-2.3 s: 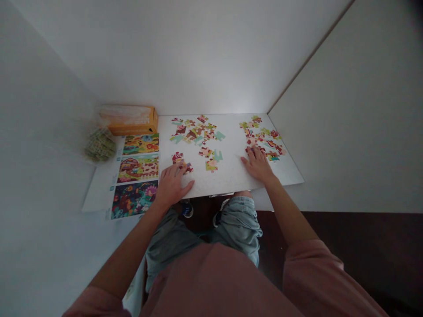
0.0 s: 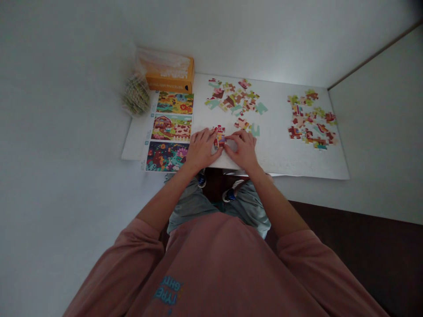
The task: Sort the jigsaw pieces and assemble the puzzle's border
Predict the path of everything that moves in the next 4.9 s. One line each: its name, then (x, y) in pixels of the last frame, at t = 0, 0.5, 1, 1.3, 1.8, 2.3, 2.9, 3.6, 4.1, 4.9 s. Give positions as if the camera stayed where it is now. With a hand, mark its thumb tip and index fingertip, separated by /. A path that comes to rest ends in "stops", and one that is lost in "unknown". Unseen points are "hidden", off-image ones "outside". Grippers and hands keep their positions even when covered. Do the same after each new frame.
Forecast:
red and purple barn-door puzzle piece: (220, 141) (219, 141) (220, 141) (217, 140) (217, 139) (220, 129) stops
yellow-green and peach puzzle piece: (246, 138) (246, 138) (246, 138) (246, 138) (246, 138) (246, 138) (246, 138) (227, 149) (219, 148) (220, 146)
left hand: (223, 149)/(224, 133) (220, 148)/(220, 132) (219, 148)/(224, 136) (218, 149)/(223, 137) (219, 148)/(224, 135) (223, 146)/(228, 134) (214, 154)/(216, 140) (221, 157)/(218, 142) (219, 156)/(219, 142) (224, 155)/(225, 140)
right hand: (232, 145)/(229, 138) (230, 147)/(229, 139) (228, 146)/(228, 139) (227, 146)/(228, 138) (229, 148)/(227, 140) (252, 147)/(253, 135) (254, 149)/(257, 137) (237, 157)/(235, 146) (229, 154)/(226, 143) (231, 152)/(229, 145)

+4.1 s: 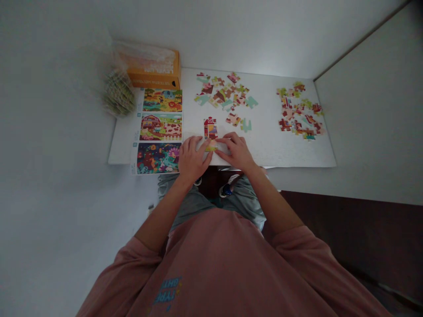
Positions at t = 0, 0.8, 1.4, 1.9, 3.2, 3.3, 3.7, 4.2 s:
yellow-green and peach puzzle piece: (211, 145) (213, 143) (213, 137) stops
peach and red spotted puzzle piece: (233, 119) (233, 119) (233, 119) (233, 119) (233, 123) (236, 122) (242, 122) (241, 124)
left hand: (213, 154)/(211, 139) (217, 153)/(217, 137) (215, 151)/(210, 130) (218, 150)/(216, 130) (212, 146)/(209, 133) (213, 146)/(210, 132) (217, 142)/(213, 127) (215, 86)/(203, 76)
right hand: (222, 151)/(219, 140) (224, 150)/(222, 142) (228, 147)/(224, 142) (256, 137)/(256, 126) (242, 128)/(243, 120) (247, 128)/(247, 120) (254, 123)/(253, 113) (252, 121)/(253, 111)

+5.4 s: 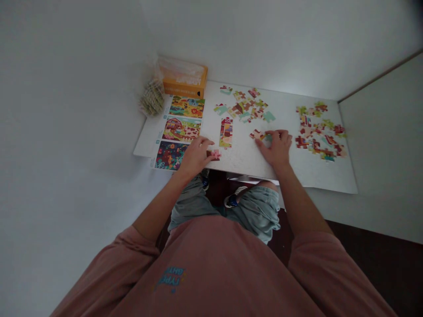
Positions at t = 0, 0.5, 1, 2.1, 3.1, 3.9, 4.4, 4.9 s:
brown and pink corner puzzle piece: (213, 155) (216, 155) (228, 152) stops
pink pig puzzle piece: (254, 92) (254, 92) (254, 92) (254, 92) (254, 92) (255, 89) (250, 120) (244, 153)
left hand: (217, 156)/(218, 145) (217, 161)/(214, 150) (228, 158)/(225, 147) (224, 156)/(226, 149) (226, 156)/(228, 145) (223, 147)/(231, 139) (222, 146)/(231, 138) (228, 154)/(230, 144)
right hand: (265, 141)/(269, 133) (266, 140)/(271, 132) (266, 141)/(271, 132) (235, 164)/(232, 149) (238, 163)/(234, 152) (263, 87)/(265, 86) unknown

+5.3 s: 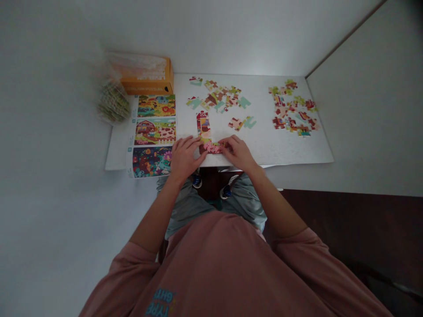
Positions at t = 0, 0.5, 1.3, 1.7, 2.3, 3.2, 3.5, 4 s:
left hand: (207, 153)/(207, 143) (207, 154)/(210, 143) (206, 154)/(207, 140) (204, 152)/(204, 136) (206, 151)/(208, 139) (210, 151)/(210, 138) (217, 151)/(214, 134) (207, 156)/(208, 141)
right hand: (225, 148)/(221, 143) (223, 151)/(220, 142) (229, 149)/(225, 140) (225, 153)/(222, 148) stops

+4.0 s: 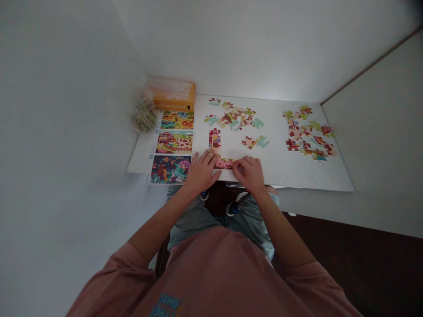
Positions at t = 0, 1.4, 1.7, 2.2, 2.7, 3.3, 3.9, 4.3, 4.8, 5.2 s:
brown and green puzzle piece: (226, 119) (235, 128) (237, 129) (237, 129) (238, 145) (239, 165) stops
tan fence puzzle piece: (221, 123) (229, 136) (235, 142) (236, 146) stops
mint sky puzzle piece: (235, 125) (247, 134) (249, 137) (250, 139) (254, 139) (257, 138) stops
left hand: (221, 170)/(223, 156) (212, 168)/(218, 157) stops
right hand: (237, 167)/(234, 165) (238, 146)/(235, 136) (246, 153)/(242, 143) (251, 143)/(252, 133) unknown

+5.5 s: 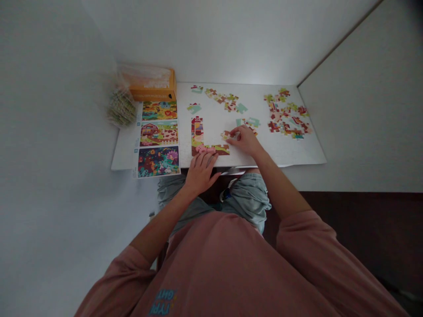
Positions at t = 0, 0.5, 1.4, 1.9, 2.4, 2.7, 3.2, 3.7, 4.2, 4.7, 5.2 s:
tan fence puzzle piece: (227, 136) (236, 149) (233, 149) (233, 150) (233, 150) (232, 150) (233, 150) (234, 149) (237, 147) (253, 132) (245, 136)
left hand: (220, 172)/(222, 155) (222, 173)/(223, 155) (228, 168)/(229, 153) (232, 168)/(231, 150) (232, 168)/(229, 149) (229, 170)/(227, 150) (227, 170)/(221, 147) (224, 165)/(223, 147) (225, 165)/(225, 146) stops
right hand: (232, 140)/(233, 134) (244, 154)/(239, 146) (243, 156)/(237, 150) (242, 155)/(238, 146) (241, 155)/(238, 145) (240, 153)/(237, 144) (237, 157)/(237, 142) (240, 155)/(239, 144) (242, 154)/(243, 144) (259, 141)/(262, 131) (249, 144)/(247, 135)

